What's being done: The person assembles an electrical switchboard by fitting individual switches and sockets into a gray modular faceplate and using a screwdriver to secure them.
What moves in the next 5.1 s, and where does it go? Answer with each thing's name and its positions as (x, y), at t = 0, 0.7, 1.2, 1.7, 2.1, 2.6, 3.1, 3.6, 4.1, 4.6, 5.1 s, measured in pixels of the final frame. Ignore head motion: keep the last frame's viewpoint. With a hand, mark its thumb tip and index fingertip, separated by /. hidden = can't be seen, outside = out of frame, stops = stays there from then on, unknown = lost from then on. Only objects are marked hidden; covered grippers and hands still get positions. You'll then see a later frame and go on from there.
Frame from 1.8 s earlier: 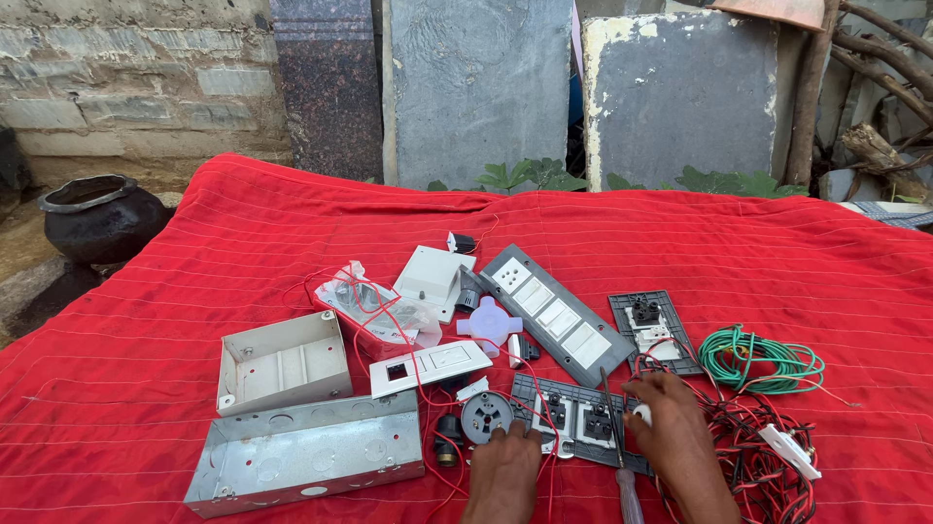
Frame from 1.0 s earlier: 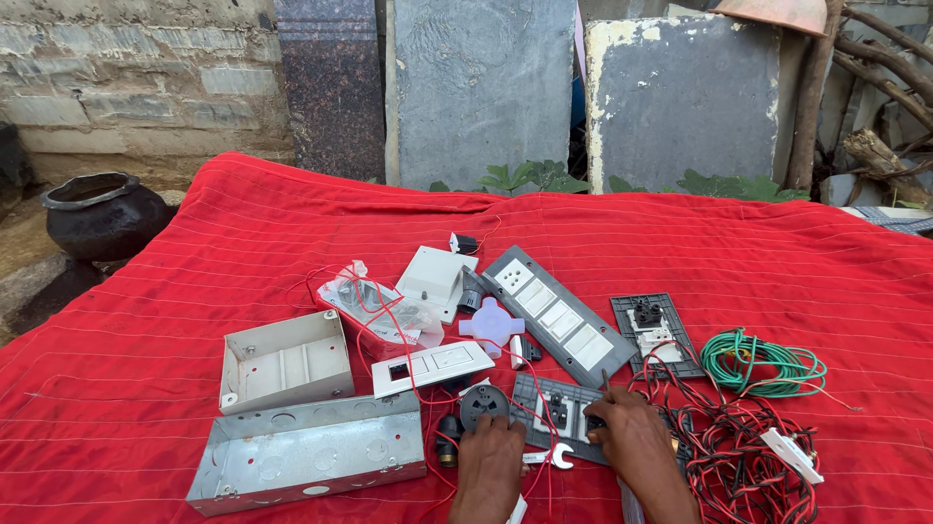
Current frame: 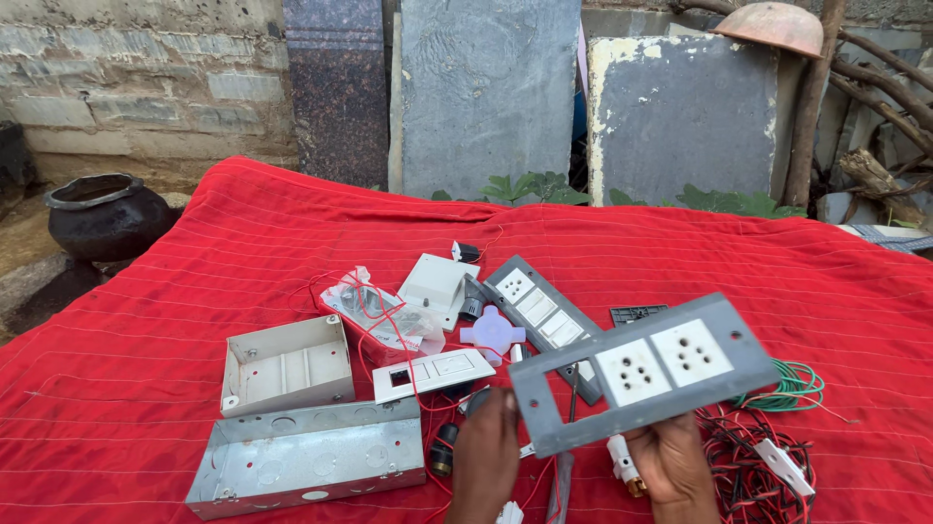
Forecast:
gray faceplate with two white sockets: (641, 373) (535, 357) (543, 377) (547, 385) (550, 376) (517, 353) (527, 350) (526, 348) (544, 374) (576, 407) (588, 370)
left hand: (510, 402)/(511, 409) (442, 381)/(462, 372) (429, 391)/(460, 383) (429, 391)/(463, 382) (444, 385)/(450, 336) (522, 410)/(446, 335) (530, 415)/(453, 340) (529, 416)/(452, 343) (524, 424)/(496, 348) (508, 416)/(511, 384) (528, 408)/(521, 371)
right hand: (649, 405)/(655, 379) (615, 414)/(597, 380) (649, 423)/(681, 349) (649, 401)/(661, 359) (630, 418)/(634, 424) (636, 433)/(605, 426) (594, 433)/(601, 413) (589, 433)/(594, 412) (593, 434)/(569, 397) (601, 413)/(588, 389) (625, 394)/(618, 370)

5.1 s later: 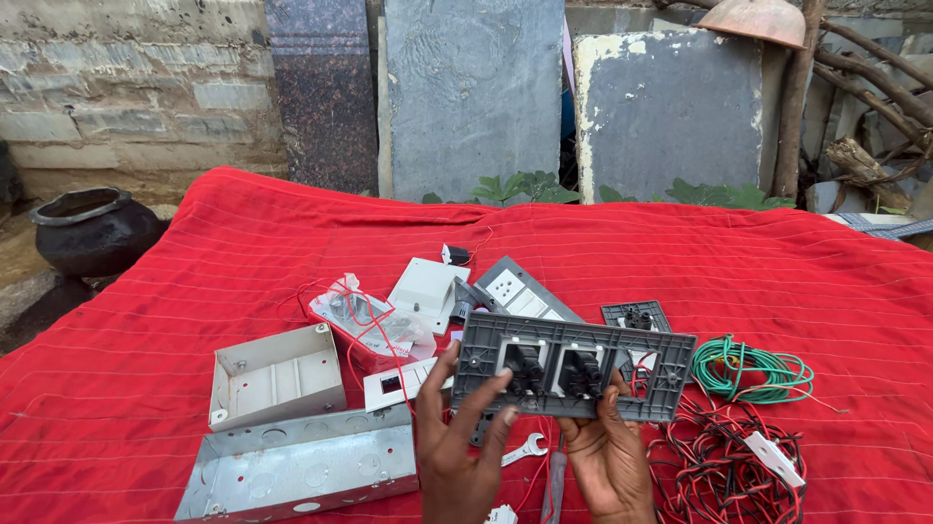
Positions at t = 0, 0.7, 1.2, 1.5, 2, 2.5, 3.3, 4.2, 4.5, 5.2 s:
gray faceplate with two white sockets: (573, 370) (568, 375) (575, 373) (582, 371) (584, 372) (545, 341) (537, 346) (551, 355) (550, 352) (555, 363)
left hand: (512, 410)/(503, 374) (510, 414)/(497, 399) (513, 412)/(502, 394) (520, 411)/(507, 392) (519, 414)/(509, 379) (503, 400)/(514, 385) (487, 399)/(496, 385) (498, 396)/(507, 388) (500, 402)/(505, 386) (527, 432)/(521, 381)
right hand: (612, 392)/(605, 368) (612, 390)/(615, 379) (620, 388)/(626, 380) (626, 387)/(623, 374) (631, 381)/(620, 365) (555, 410)/(562, 391) (660, 393)/(649, 404) (763, 402)/(775, 371) (569, 416)/(554, 392) (562, 411)/(555, 390)

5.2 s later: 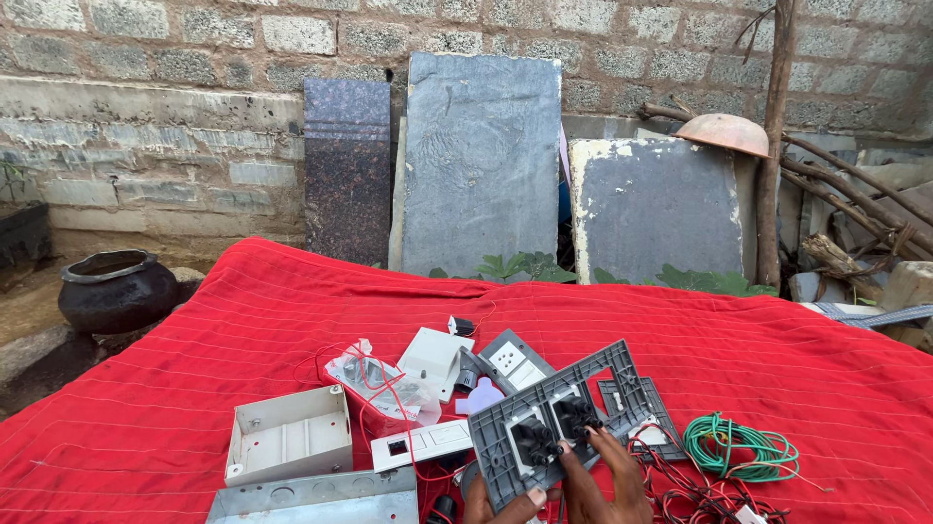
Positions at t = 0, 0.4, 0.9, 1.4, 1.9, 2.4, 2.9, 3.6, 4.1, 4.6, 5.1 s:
gray faceplate with two white sockets: (561, 419) (568, 417) (559, 375) (540, 373) (532, 409) (536, 421) (537, 419) (584, 434) (580, 432) (562, 441) (535, 428)
left hand: (534, 488)/(528, 436) (522, 480)/(513, 433) (463, 388)/(488, 355) (488, 399)/(493, 379) (465, 418)/(475, 400) (464, 425)/(475, 408) (463, 423)/(470, 405) (510, 431)/(500, 413) (457, 407)/(489, 421) (468, 412)/(491, 419) (449, 411)/(475, 425)
right hand: (568, 468)/(561, 446) (567, 461)/(561, 444) (576, 402)/(557, 359) (569, 385)/(555, 371) (611, 416)/(629, 384) (602, 426)/(627, 391) (624, 426)/(636, 389) (665, 430)/(671, 408) (678, 415)/(668, 406) (650, 417)/(668, 385) (539, 444)/(552, 389)

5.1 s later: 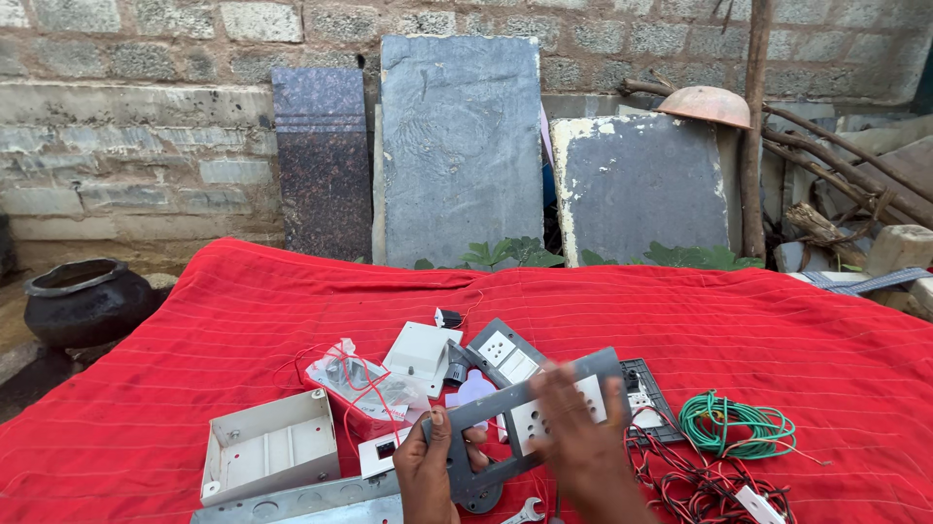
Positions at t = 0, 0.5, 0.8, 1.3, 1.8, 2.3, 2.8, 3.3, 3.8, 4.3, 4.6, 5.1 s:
gray faceplate with two white sockets: (525, 422) (533, 430) (558, 419) (559, 417) (528, 392) (508, 396) (507, 394) (470, 388) (450, 386) (440, 385) (436, 381) (448, 387)
screwdriver with translucent purple handle: (555, 511) (555, 511) (555, 511) (555, 511) (555, 511) (555, 511) (555, 511) (555, 511) (578, 484) (687, 400) (731, 450) (629, 444)
left hand: (435, 410)/(464, 422) (450, 407)/(435, 389) (542, 460)/(475, 376) (533, 455)/(473, 376) (517, 457)/(500, 394) (495, 429)/(490, 403) (495, 428)/(481, 400) (470, 419)/(473, 407) (457, 417)/(449, 391) (451, 413)/(442, 384) (449, 410)/(439, 382) (460, 414)/(444, 383)
right hand: (530, 439)/(540, 382) (631, 408)/(632, 382) (668, 404)/(665, 380) (674, 402)/(669, 379) (630, 397)/(628, 378) (613, 414)/(613, 377) (619, 417)/(619, 377) (565, 491)/(560, 473) (571, 472)/(561, 456) (672, 412)/(684, 383) (731, 435)/(701, 442) (656, 432)/(641, 432)

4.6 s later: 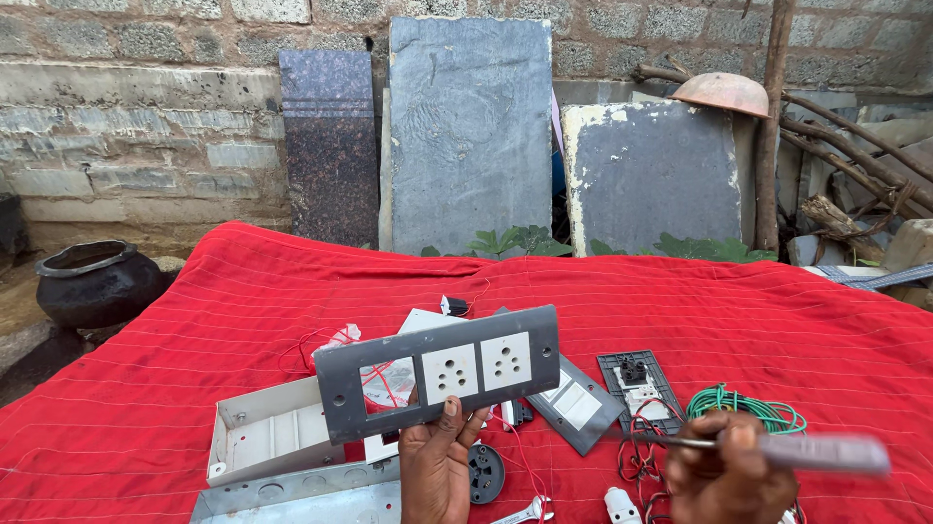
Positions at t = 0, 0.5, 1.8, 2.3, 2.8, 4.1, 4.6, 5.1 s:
gray faceplate with two white sockets: (440, 374) (452, 380) (448, 377) (457, 381) (453, 384) (452, 380) (453, 380) (462, 383)
screwdriver with translucent purple handle: (751, 448) (661, 442) (671, 454) (646, 449) (630, 442) (669, 433) (646, 431) (626, 437)
left hand: (454, 403)/(444, 375) (465, 407)/(449, 376) (458, 407)/(453, 382) (466, 409)/(452, 379) (466, 409)/(445, 375) (460, 407)/(451, 379) (464, 407)/(453, 380) (472, 410)/(464, 387)
right hand: (742, 431)/(710, 439) (664, 427)/(648, 427) (685, 455)/(666, 439) (632, 441)/(625, 432) (617, 436)/(607, 417) (679, 441)/(699, 426) (646, 448)/(673, 430) (614, 453)/(630, 427)

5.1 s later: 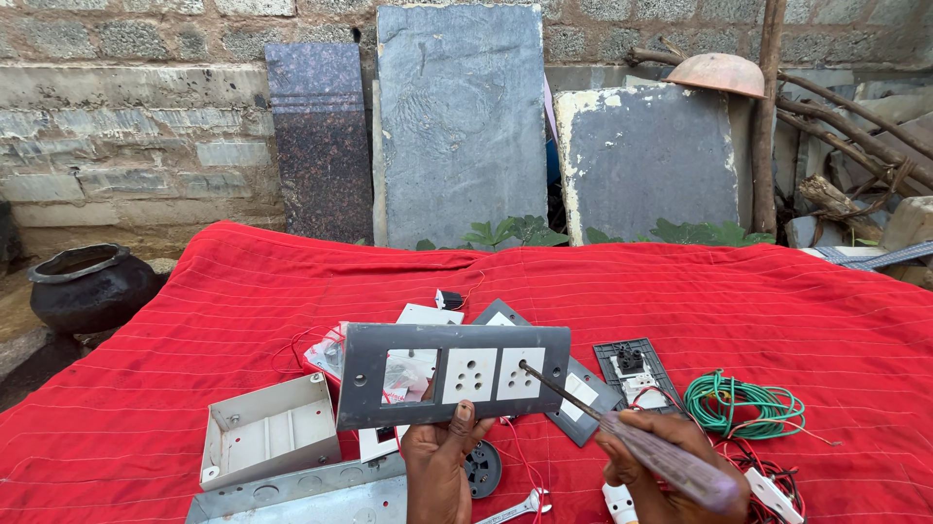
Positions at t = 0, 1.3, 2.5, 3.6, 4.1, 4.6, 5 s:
gray faceplate with two white sockets: (456, 376) (448, 370) (454, 375) (450, 375) (435, 366) (447, 370) (463, 371)
screwdriver with translucent purple handle: (615, 426) (648, 433) (627, 430) (627, 413) (687, 399) (678, 397) (665, 398)
left hand: (466, 403)/(458, 380) (456, 399)/(448, 377) (461, 403)/(451, 378) (462, 400)/(448, 374) (443, 398)/(444, 384) (453, 400)/(453, 383) (466, 400)/(472, 393)
right hand: (609, 442)/(624, 415) (653, 443)/(675, 429) (627, 441)/(633, 417) (638, 424)/(654, 412) (720, 410)/(725, 389) (712, 406)/(718, 387) (692, 406)/(702, 388)

